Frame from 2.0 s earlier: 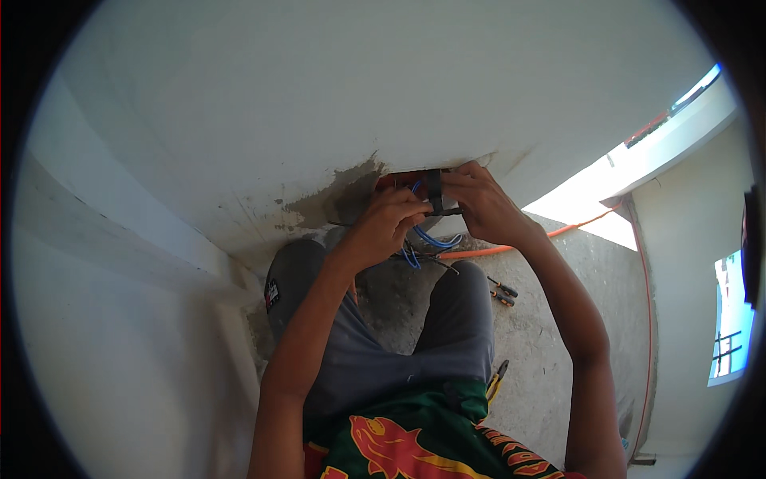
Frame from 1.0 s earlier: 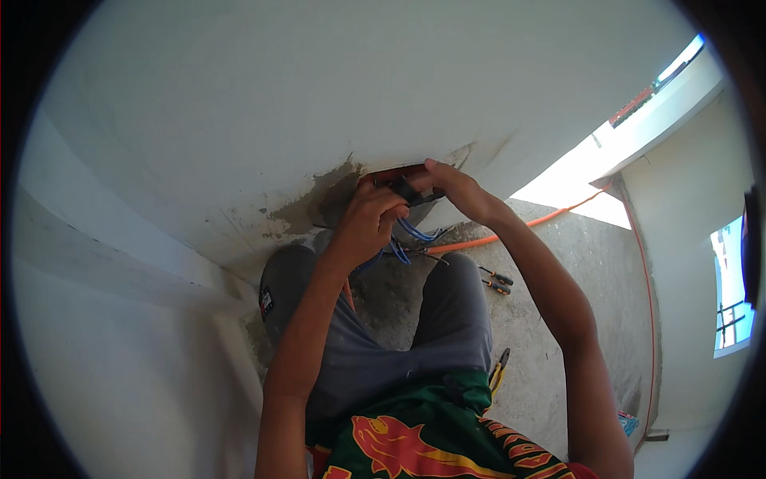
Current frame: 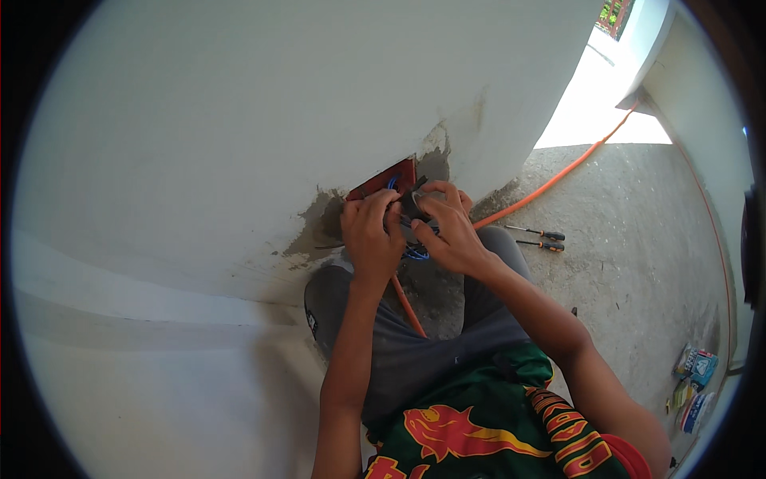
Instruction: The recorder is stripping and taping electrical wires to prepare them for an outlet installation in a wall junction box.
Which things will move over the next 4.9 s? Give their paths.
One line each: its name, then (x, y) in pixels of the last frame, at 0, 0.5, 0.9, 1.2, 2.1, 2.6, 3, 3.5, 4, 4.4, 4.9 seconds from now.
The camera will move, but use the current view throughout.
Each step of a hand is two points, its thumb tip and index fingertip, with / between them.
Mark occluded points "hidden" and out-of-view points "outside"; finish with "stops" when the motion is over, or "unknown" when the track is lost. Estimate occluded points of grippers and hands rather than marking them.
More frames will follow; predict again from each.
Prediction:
black electrical tape roll: (413, 205) (410, 199) (412, 218) (425, 181) (394, 179) (398, 186) (409, 209) (419, 195) (422, 214) (413, 166) (423, 196)
left hand: (394, 202)/(394, 194) (401, 202)/(400, 186) (389, 188)/(389, 186) (392, 208)/(389, 203) (381, 223)/(394, 209) (381, 220)/(391, 208) (388, 204)/(388, 194) (409, 191)/(406, 179) (395, 186)/(394, 188) (398, 204)/(389, 195) (392, 202)/(396, 203)
right hand: (411, 225)/(418, 210) (401, 216)/(412, 215) (406, 220)/(416, 224) (423, 199)/(425, 195) (408, 177)/(405, 197) (420, 181)/(401, 192) (407, 241)/(425, 226) (408, 214)/(423, 211) (413, 217)/(426, 220) (422, 191)/(420, 180) (430, 193)/(428, 207)

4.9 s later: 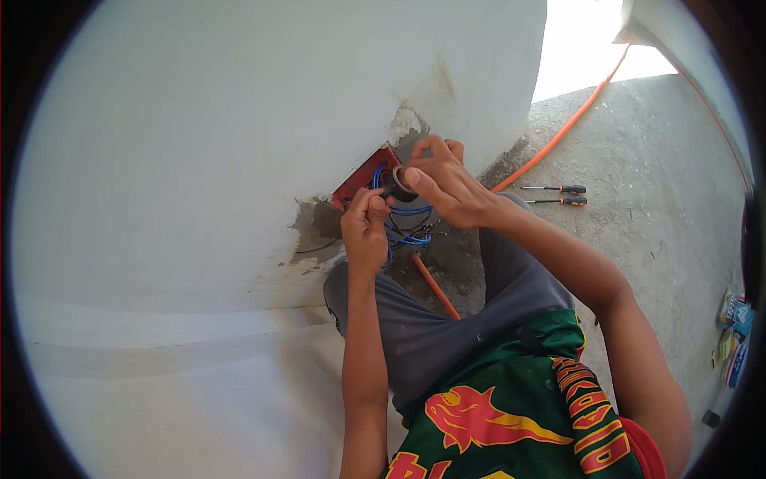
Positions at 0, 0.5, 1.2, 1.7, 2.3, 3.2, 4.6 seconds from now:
black electrical tape roll: (401, 183) (401, 187) (389, 189) (400, 194) (415, 145) (387, 143) (375, 181)
black wires with taped splice: (384, 194) (387, 196) (386, 190) (385, 185) (391, 191) (408, 189) hidden
left hand: (380, 194)/(385, 193) (377, 183)/(382, 173) (375, 179)/(384, 172) (370, 168)/(379, 179) (390, 196)/(382, 182) (403, 197)/(402, 187) (398, 196)/(398, 193)
right hand: (403, 180)/(413, 192) (397, 214)/(411, 205) (372, 209)/(399, 206) (388, 201)/(406, 207) (408, 165)/(425, 162) (419, 163)/(396, 153) (364, 172)/(381, 187)

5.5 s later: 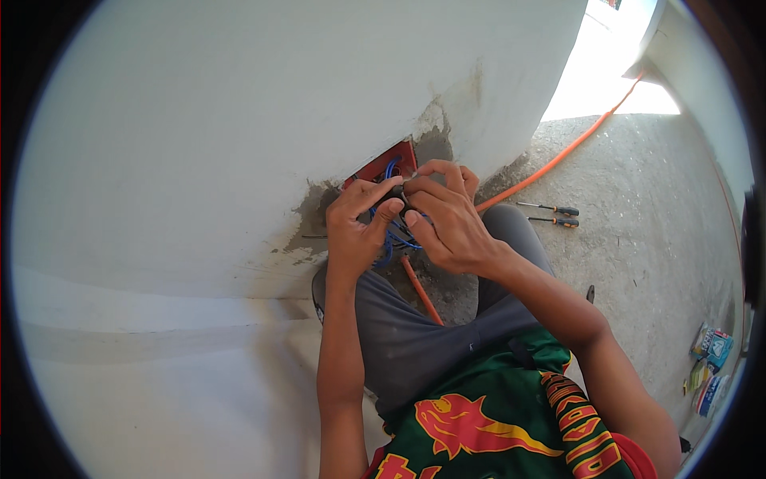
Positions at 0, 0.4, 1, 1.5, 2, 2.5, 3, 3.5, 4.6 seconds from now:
black electrical tape roll: (403, 199) (408, 198) (414, 163) (392, 208) (407, 199) (505, 262) (541, 289) (558, 303) (566, 299)
black wires with taped splice: (393, 198) (391, 197) (407, 185) (382, 180) (360, 176) (340, 172) (330, 184) (379, 202) (422, 155)
left hand: (404, 201)/(396, 177) (381, 177)/(384, 173) (399, 197)/(400, 187) (390, 191)/(391, 184) (380, 196)/(379, 181) (339, 177)/(341, 166) (353, 175)/(336, 169) (380, 203)/(373, 193) (369, 224)/(363, 216)
right hand: (403, 215)/(413, 208) (398, 215)/(410, 215) (431, 171)/(418, 161) (425, 225)/(414, 212) (395, 217)/(407, 205) (365, 197)/(379, 196) (563, 215)/(566, 226) (551, 281)/(558, 283) (432, 160)/(437, 151)

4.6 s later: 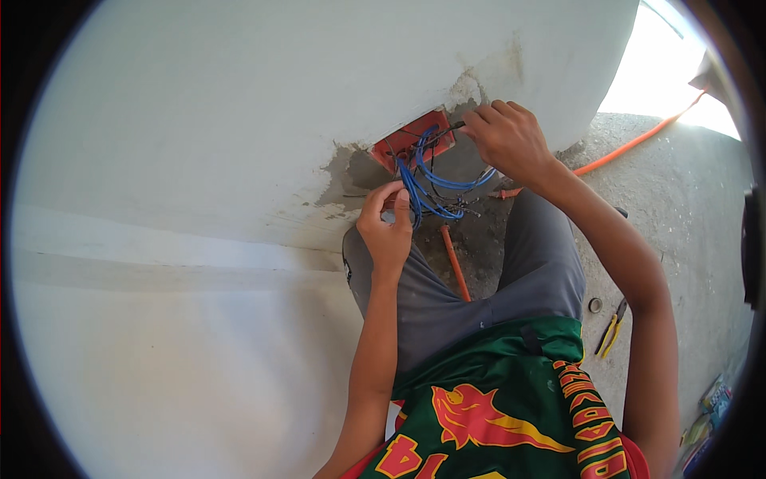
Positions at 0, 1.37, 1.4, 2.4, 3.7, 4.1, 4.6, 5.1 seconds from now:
black wires with taped splice: (458, 125) (435, 111) (438, 109) (425, 110) (423, 146) (417, 133) (434, 123) (424, 127)
left hand: (400, 187)/(395, 179) (409, 153)/(395, 137) (410, 152)/(399, 134) (415, 143)/(411, 130) (415, 156)/(411, 147) (407, 146)/(396, 143) (386, 168)/(383, 164) (395, 191)/(393, 186)
right hand: (469, 131)/(474, 122) (427, 123)/(444, 109) (429, 120)/(446, 109) (421, 124)/(427, 109) (434, 151)/(420, 142) (423, 131)/(430, 121) (433, 129)/(417, 126) (404, 130)/(413, 117)

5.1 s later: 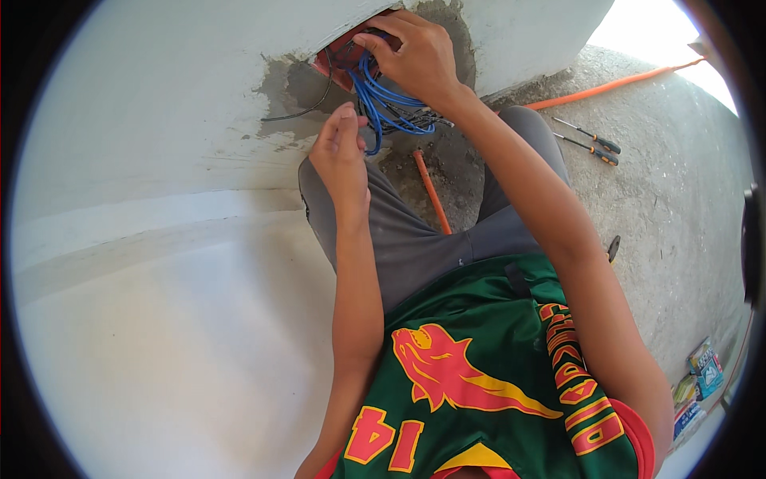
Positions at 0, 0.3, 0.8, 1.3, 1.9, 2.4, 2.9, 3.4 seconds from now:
thin black wire lead: (302, 113) (296, 113) (292, 112) (320, 116) (325, 115) (338, 117) (340, 119) (353, 107)
left hand: (348, 110)/(348, 107) (305, 93)/(314, 87) (315, 102)/(303, 87) (345, 85)/(335, 75) (332, 59)/(270, 61) (311, 35)/(250, 71) (310, 43)/(259, 72) (323, 30)/(259, 67)
right hand: (355, 41)/(366, 27) (368, 47)/(363, 34) (345, 49)/(351, 32) (345, 34)/(351, 21) (343, 41)/(354, 28) (366, 34)/(364, 23) (380, 31)/(386, 25) (370, 25)/(387, 19)

